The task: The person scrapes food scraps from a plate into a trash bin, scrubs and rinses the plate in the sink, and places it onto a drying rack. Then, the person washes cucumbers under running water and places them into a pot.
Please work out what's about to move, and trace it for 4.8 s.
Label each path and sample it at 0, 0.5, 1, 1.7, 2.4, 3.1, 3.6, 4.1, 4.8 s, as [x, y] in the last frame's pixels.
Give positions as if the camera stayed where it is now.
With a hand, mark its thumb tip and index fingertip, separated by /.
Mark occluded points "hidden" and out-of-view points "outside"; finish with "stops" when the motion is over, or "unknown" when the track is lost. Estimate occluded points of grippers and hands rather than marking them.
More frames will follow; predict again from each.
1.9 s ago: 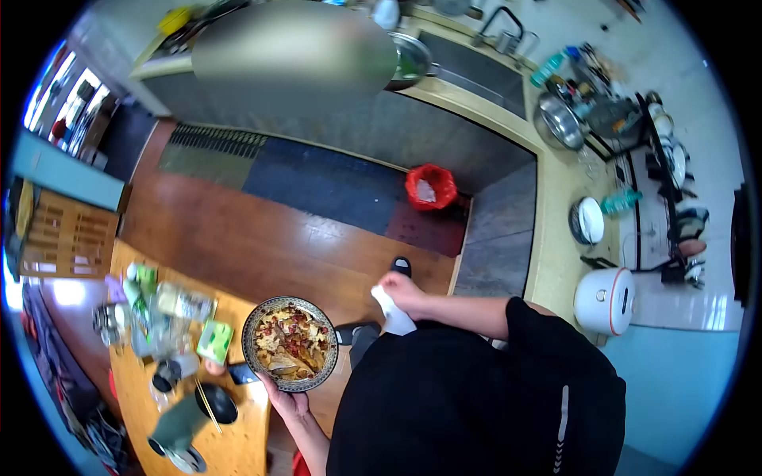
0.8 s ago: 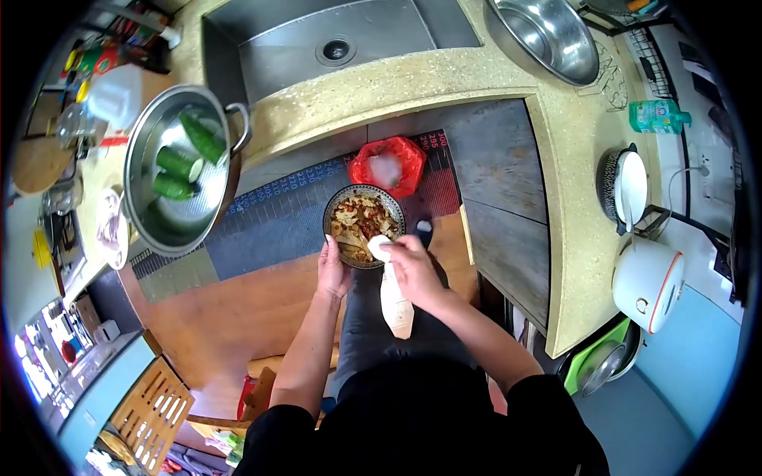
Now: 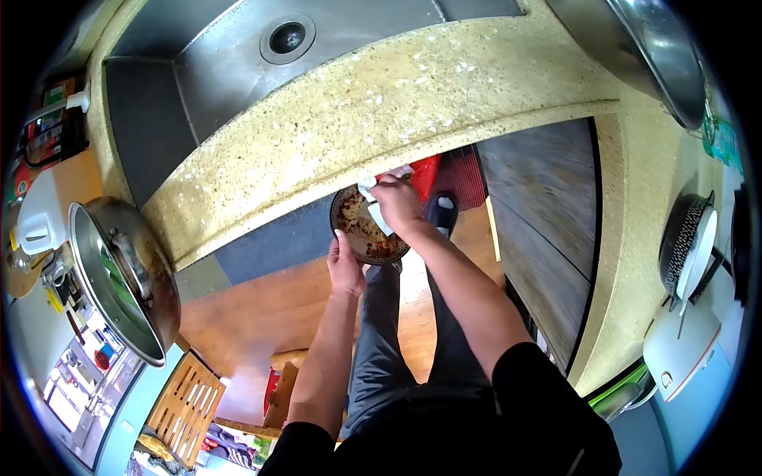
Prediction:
patterned-rim plate: [370, 224] [378, 226] [368, 224] [372, 236] [383, 239] [346, 228] [343, 322] [205, 348] [148, 185]
white paper tissue: [376, 205] [370, 218] [365, 229] hidden hidden hidden hidden hidden hidden
food scraps: [360, 214] hidden hidden hidden hidden hidden [386, 199] hidden hidden
left hand: [339, 232]/[351, 228] [348, 217]/[358, 215] [331, 214]/[341, 214] [340, 212]/[343, 211] [354, 216]/[351, 216] [313, 232]/[325, 231] [292, 347]/[316, 331] [168, 381]/[194, 359] [121, 286]/[149, 250]
right hand: [378, 195]/[372, 190] [367, 183]/[363, 175] [375, 235]/[373, 234] [378, 206]/[375, 198] [375, 182]/[378, 168] [409, 199]/[403, 193] [458, 330]/[458, 319] [504, 424]/[491, 375] unknown

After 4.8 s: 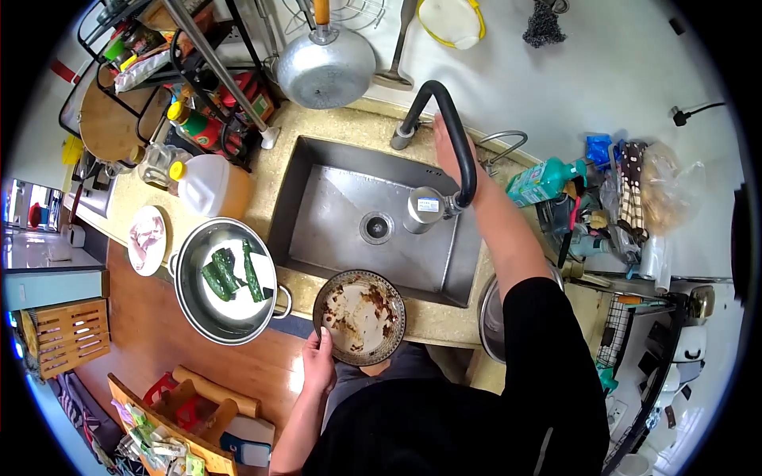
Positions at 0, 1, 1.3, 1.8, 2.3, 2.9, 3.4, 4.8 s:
patterned-rim plate: [360, 317] [373, 244] [384, 234] [390, 225] [398, 225] [395, 219] [391, 221] [417, 222]
left hand: [324, 328]/[336, 324] [348, 257]/[361, 257] [361, 283]/[349, 269] [297, 365]/[302, 353] [310, 360]/[311, 345] [313, 355]/[315, 341] [310, 355]/[310, 340] [399, 222]/[390, 214]
right hand: [439, 138]/[436, 119] [400, 271]/[397, 268] [406, 254]/[406, 249] [406, 219]/[416, 219] [407, 216]/[417, 222] [414, 223]/[422, 218] [413, 222]/[420, 216] [447, 239]/[467, 232]

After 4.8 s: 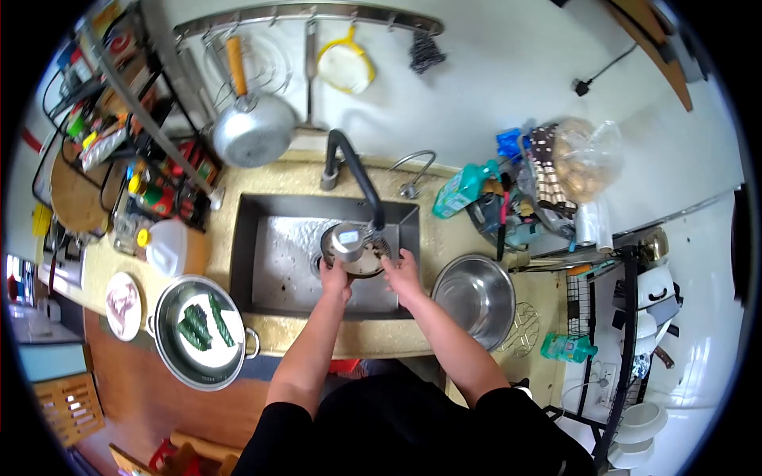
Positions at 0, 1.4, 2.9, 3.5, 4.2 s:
patterned-rim plate: [355, 251] [330, 276] [321, 272] [323, 280] [325, 276]
steel wool scrubber: [425, 52] [384, 266] [308, 290] [309, 278] [314, 255]
left hand: [340, 254]/[332, 249] [299, 272]/[308, 271] [292, 269]/[300, 269] [297, 268]/[304, 268] [301, 263]/[304, 261]
right hand: [381, 259]/[401, 250] [382, 269]/[381, 253] [315, 278]/[317, 281] [313, 278]/[314, 279] [323, 259]/[323, 258]

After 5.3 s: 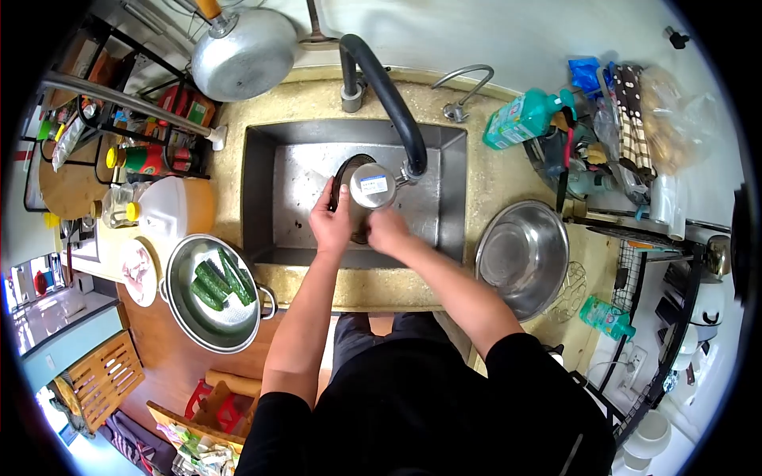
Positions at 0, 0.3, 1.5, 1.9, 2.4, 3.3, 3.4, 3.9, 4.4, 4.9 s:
patterned-rim plate: [356, 199] [401, 190] [326, 214] [302, 219] [330, 219] [367, 218] [364, 222] [360, 224] [356, 213] [306, 207]
steel wool scrubber: [363, 232] [405, 205] [340, 235] [364, 193] [330, 200] hidden hidden hidden hidden [366, 191]
left hand: [345, 189]/[333, 179] [389, 187]/[374, 170] [303, 210]/[301, 203] [288, 215]/[276, 209] [299, 214]/[299, 209] [319, 214]/[337, 211] [320, 215]/[338, 211] [318, 213]/[333, 211] [321, 207]/[325, 200] [300, 224]/[284, 201]
right hand: [372, 226]/[370, 223] [402, 203]/[405, 202] [344, 235]/[343, 224] [362, 180]/[362, 179] [337, 205]/[336, 195] [343, 226]/[341, 225] [349, 217]/[347, 216] [353, 206]/[351, 199] [338, 200]/[337, 198] [362, 178]/[363, 176]

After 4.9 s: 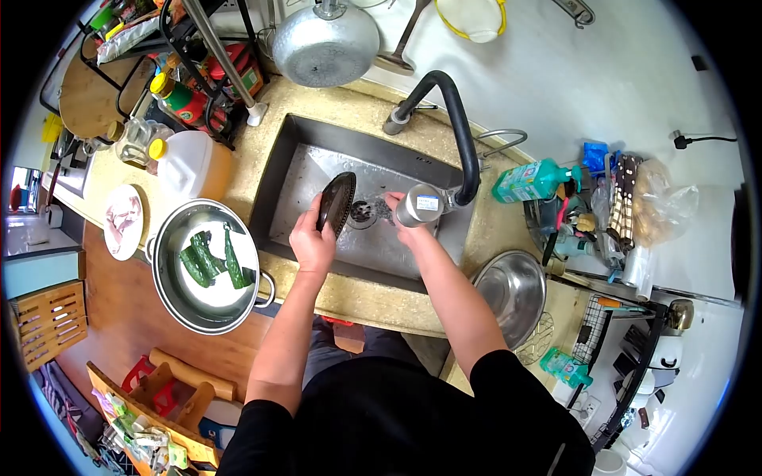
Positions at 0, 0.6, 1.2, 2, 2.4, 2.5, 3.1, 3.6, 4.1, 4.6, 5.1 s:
patterned-rim plate: [337, 207] [387, 211] [378, 205] [369, 222] [373, 229] [364, 219] [378, 218] [387, 228] [374, 218] [362, 212] [374, 226]
steel wool scrubber: [385, 209] hidden hidden hidden [385, 206] [389, 221] [363, 235] [370, 237] [377, 240] [383, 242] hidden
left hand: [325, 221]/[318, 194] [376, 225]/[371, 227] [364, 216]/[364, 220] [350, 220]/[351, 212] [338, 219]/[347, 216] [333, 214]/[341, 210] [348, 215]/[345, 204] [354, 214]/[354, 205] [348, 208]/[345, 198] [343, 209]/[337, 196] [346, 217]/[346, 205]
right hand: [385, 197]/[385, 195] [406, 220]/[409, 209] [399, 230]/[401, 213] [390, 230]/[391, 218] [382, 218]/[381, 210] [384, 232]/[384, 226] [360, 235]/[361, 226] [377, 210]/[376, 204] [389, 211]/[390, 206] [379, 234]/[378, 229] [407, 201]/[410, 192]

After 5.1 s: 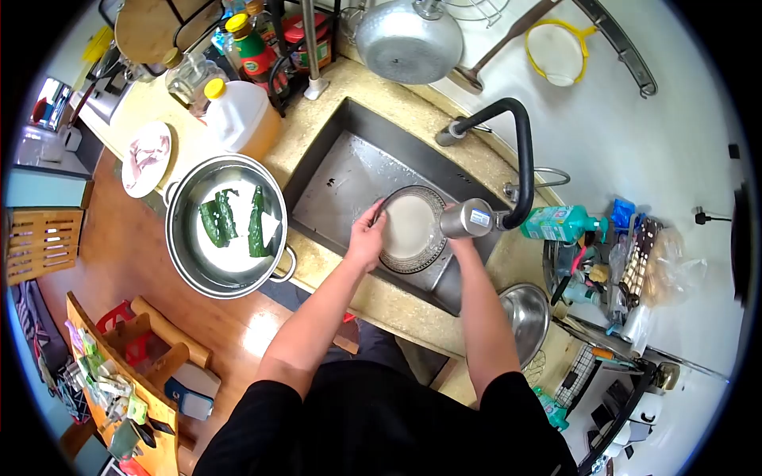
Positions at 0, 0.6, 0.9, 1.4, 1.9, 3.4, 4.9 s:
patterned-rim plate: [410, 228] [424, 218] [420, 223] [421, 223] [390, 207] [367, 218] [370, 230]
steel wool scrubber: hidden hidden hidden hidden [453, 260] [437, 320] [437, 320]
left hand: [385, 212]/[387, 202] [397, 213]/[397, 220] [396, 211]/[394, 217] [395, 201]/[398, 205] [373, 208]/[368, 202] [337, 216]/[339, 215] [343, 226]/[343, 226]
right hand: [441, 213]/[445, 205] [439, 234]/[450, 223] [442, 239]/[443, 229] [442, 240]/[448, 223] [450, 270]/[458, 257] [607, 215]/[594, 225] [593, 247]/[570, 230]

